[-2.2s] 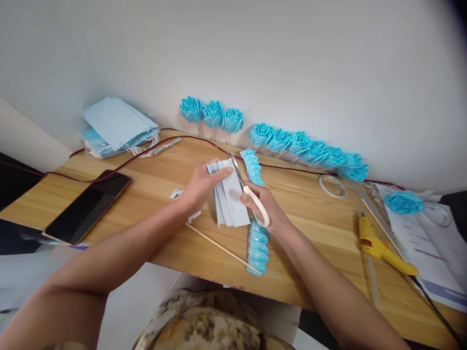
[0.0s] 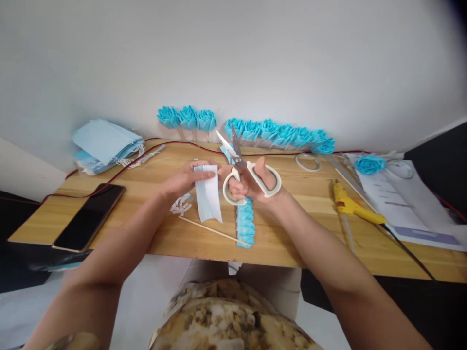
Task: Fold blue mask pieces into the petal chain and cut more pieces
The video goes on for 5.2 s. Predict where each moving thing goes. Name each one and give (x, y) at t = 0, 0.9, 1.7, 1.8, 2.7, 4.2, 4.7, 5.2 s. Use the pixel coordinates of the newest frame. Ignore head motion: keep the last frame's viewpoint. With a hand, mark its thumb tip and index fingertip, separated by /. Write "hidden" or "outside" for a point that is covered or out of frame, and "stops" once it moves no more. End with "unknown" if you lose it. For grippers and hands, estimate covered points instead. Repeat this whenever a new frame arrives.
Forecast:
blue and white mask piece: (208, 193) (162, 175) (136, 192) (148, 183) (257, 168) (242, 164) (232, 163) (233, 161)
white-handled scissors: (241, 166) (286, 170) (283, 189) (296, 186) stops
wide mask edge strip: hidden hidden (184, 182) (184, 182) (183, 181) hidden (178, 175) (178, 175)
thin mask edge strip with blue end: hidden hidden (178, 172) (178, 172) (168, 168) hidden (155, 190) (155, 190)
left hand: (217, 175)/(210, 178) (177, 161)/(174, 154) (161, 174)/(162, 163) (167, 158)/(165, 155) (156, 186)/(157, 187) (182, 192)/(185, 186) (233, 161)/(231, 162) (226, 158)/(223, 163)
right hand: (258, 149)/(225, 176) (276, 178)/(274, 165) (271, 189)/(268, 176) (252, 189)/(246, 177) (259, 167)/(260, 170) (243, 162)/(244, 167) (239, 160)/(241, 169) (250, 158)/(250, 165)

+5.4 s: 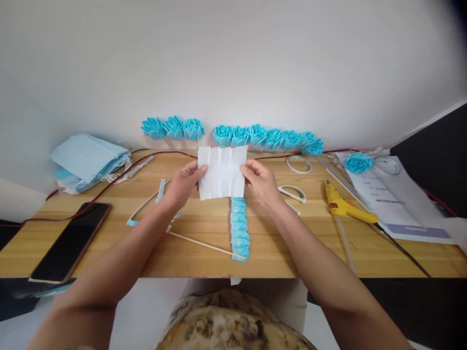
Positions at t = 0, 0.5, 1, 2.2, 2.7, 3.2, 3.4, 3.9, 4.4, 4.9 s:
blue and white mask piece: (222, 172) (223, 178) (225, 178) (227, 183) (225, 182) (234, 180) stops
left hand: (210, 169)/(210, 170) (212, 169)/(210, 168) (216, 174)/(213, 157) (224, 179)/(223, 167) (221, 187)/(218, 193) (223, 183)/(221, 189) (223, 184)/(221, 189) stops
right hand: (240, 167)/(239, 168) (237, 170)/(238, 165) (238, 170)/(239, 155) (230, 173)/(231, 178) (220, 182)/(221, 174) (245, 164)/(244, 168) stops

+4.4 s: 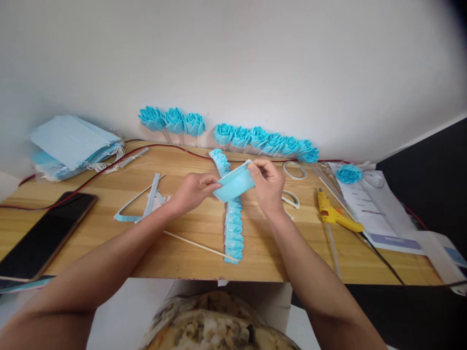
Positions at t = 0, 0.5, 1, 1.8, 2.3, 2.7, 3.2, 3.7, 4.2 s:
blue and white mask piece: (233, 183) (233, 183) (233, 184) (233, 161) (224, 159) (231, 167) (226, 166) stops
left hand: (223, 185)/(219, 191) (222, 186)/(216, 191) (236, 181)/(236, 170) (234, 149)/(236, 149) (219, 146)/(217, 151) (224, 155)/(220, 164) (218, 150)/(217, 157) (230, 153)/(226, 152) (229, 153)/(223, 153)
right hand: (249, 164)/(248, 168) (249, 165)/(247, 169) (243, 169)/(241, 174) (227, 178)/(233, 159) (220, 181)/(221, 163) (229, 160)/(229, 171) (252, 145)/(242, 158) (236, 138)/(237, 157) (239, 149)/(236, 170)

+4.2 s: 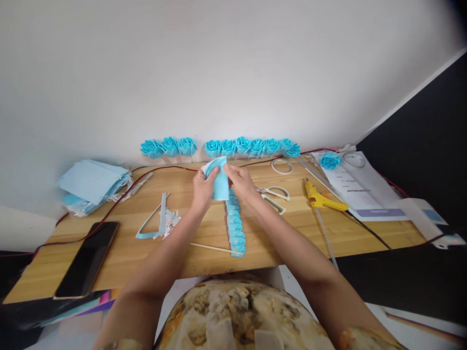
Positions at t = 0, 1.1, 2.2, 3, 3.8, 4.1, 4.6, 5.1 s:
blue and white mask piece: (218, 179) (219, 181) (215, 178) (202, 171) (198, 169) (198, 169) (197, 170) (202, 170)
white-handled scissors: (269, 195) (269, 195) (269, 195) (265, 193) (256, 191) (226, 203) (218, 204) (216, 199)
left hand: (218, 167)/(215, 167) (222, 169)/(218, 170) (217, 168)/(213, 170) (201, 160)/(198, 161) (198, 158)/(199, 165) (198, 157)/(199, 163) (196, 158)/(197, 163) (201, 158)/(201, 164)
right hand: (225, 163)/(228, 179) (226, 161)/(230, 173) (220, 175)/(228, 187) (253, 189)/(253, 192) (260, 199)/(249, 191) (245, 204)/(220, 208) (233, 206)/(213, 208) (229, 200)/(213, 202)

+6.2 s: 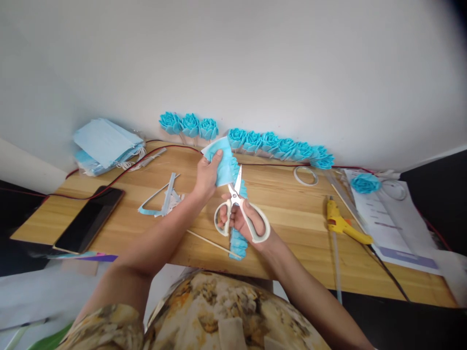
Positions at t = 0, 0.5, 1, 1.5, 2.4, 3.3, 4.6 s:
white-handled scissors: (236, 199) (235, 200) (238, 199) (240, 199) (242, 201) (246, 200) (236, 205)

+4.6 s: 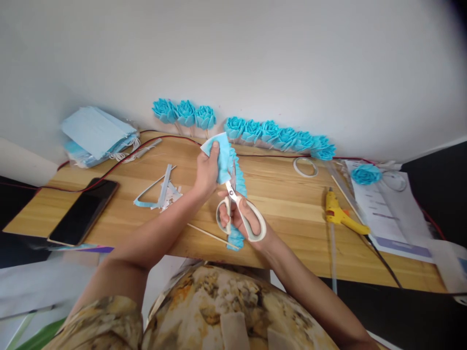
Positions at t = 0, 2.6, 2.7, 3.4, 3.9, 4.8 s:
white-handled scissors: (233, 196) (240, 209) (239, 211) (234, 208) (237, 205) (237, 200)
right hand: (240, 197)/(220, 196) (248, 211)/(224, 209) (248, 214)/(224, 211) (237, 211)/(219, 209) (241, 208)/(223, 206) (242, 201)/(225, 202)

